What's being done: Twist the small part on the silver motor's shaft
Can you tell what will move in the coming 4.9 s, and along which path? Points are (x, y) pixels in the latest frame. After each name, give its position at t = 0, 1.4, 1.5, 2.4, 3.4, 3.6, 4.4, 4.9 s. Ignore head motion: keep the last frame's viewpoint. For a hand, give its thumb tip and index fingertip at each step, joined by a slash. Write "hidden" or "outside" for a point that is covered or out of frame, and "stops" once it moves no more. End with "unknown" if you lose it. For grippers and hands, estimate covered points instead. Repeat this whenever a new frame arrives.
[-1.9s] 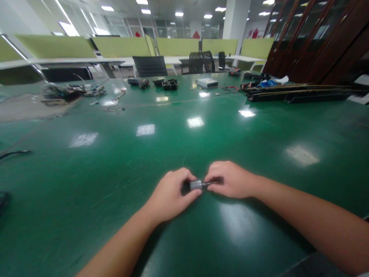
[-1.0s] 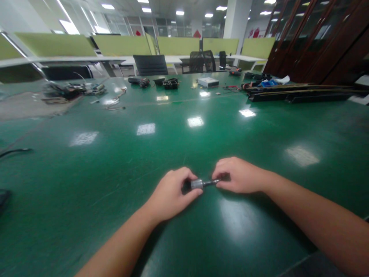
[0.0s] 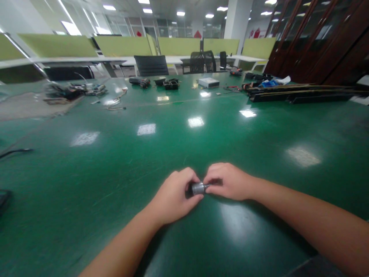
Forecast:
small dark ring part: (205, 187) (208, 187) (208, 187) (225, 181) (207, 185) (207, 185) stops
right hand: (207, 191)/(205, 188) (212, 192)/(209, 190) (213, 191)/(210, 191) (229, 184)/(226, 185) (210, 191)/(206, 187) (212, 190)/(205, 187) (213, 189)/(208, 188) (214, 190)/(212, 188)

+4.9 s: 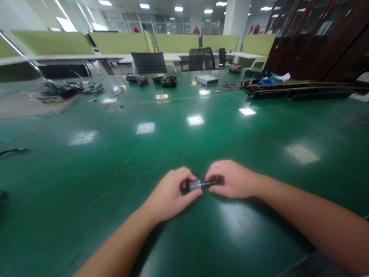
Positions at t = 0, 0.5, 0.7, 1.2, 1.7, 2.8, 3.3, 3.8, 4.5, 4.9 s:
small dark ring part: (207, 184) (210, 183) (216, 181) (218, 181) (206, 184) (205, 186) (205, 186) (206, 185) (211, 185) (221, 179)
right hand: (211, 189)/(208, 186) (214, 186)/(211, 185) (220, 184)/(218, 183) (222, 185)/(219, 184) (211, 188)/(209, 185) (209, 191)/(205, 188) (208, 191)/(206, 188) (210, 190)/(208, 188) (216, 188)/(214, 187) (226, 181)/(223, 180)

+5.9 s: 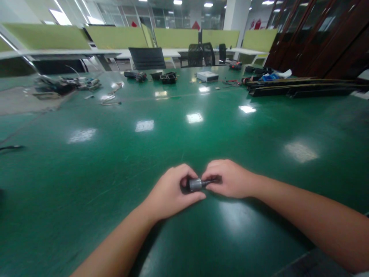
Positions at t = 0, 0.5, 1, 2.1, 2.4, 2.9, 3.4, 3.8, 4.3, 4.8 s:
small dark ring part: (204, 183) (203, 183) (203, 183) (221, 179) (219, 181) (211, 181) (201, 182) stops
right hand: (209, 188)/(203, 185) (207, 188)/(202, 185) (208, 187)/(203, 185) (226, 182)/(221, 182) (225, 184)/(220, 184) (214, 186)/(211, 184) (203, 186)/(201, 182) (207, 187)/(202, 184) stops

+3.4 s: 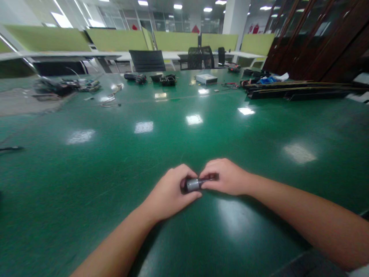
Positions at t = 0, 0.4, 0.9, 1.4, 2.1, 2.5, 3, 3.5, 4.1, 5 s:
small dark ring part: (201, 182) (203, 183) (202, 183) (203, 183) (206, 183) (212, 183) (216, 181) (212, 182) (202, 183) (202, 184)
right hand: (203, 187)/(200, 182) (207, 187)/(202, 185) (206, 188)/(201, 185) (208, 187)/(203, 185) (210, 189)/(209, 185) (216, 187)/(214, 184) (221, 185)/(219, 184) (214, 188)/(213, 185) (209, 187)/(203, 184) (206, 188)/(202, 186)

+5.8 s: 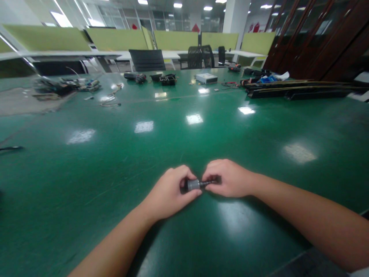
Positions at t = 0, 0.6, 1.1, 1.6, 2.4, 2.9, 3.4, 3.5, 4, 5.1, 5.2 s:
small dark ring part: (204, 184) (208, 183) (217, 181) (201, 183) (201, 183) (202, 183) (204, 184) (205, 184) (215, 180) (203, 184) (202, 185)
right hand: (208, 188)/(205, 187) (213, 187)/(211, 186) (222, 184)/(219, 183) (203, 189)/(201, 185) (206, 189)/(201, 184) (206, 188)/(202, 186) (207, 191)/(205, 187) (208, 190)/(206, 186) (219, 184)/(217, 183) (208, 188)/(202, 186) (208, 188)/(202, 186)

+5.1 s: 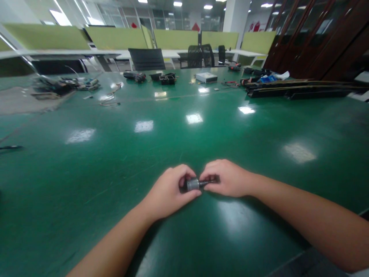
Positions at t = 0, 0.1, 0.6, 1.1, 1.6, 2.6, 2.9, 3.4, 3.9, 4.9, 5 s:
small dark ring part: (202, 184) (202, 184) (202, 183) (202, 183) (202, 184) (218, 179) (215, 182) (201, 184) stops
right hand: (207, 188)/(201, 185) (207, 188)/(202, 185) (207, 188)/(201, 185) (205, 189)/(202, 185) (207, 188)/(202, 186) (223, 183)/(219, 182) (218, 188)/(213, 186) (205, 189)/(200, 186) stops

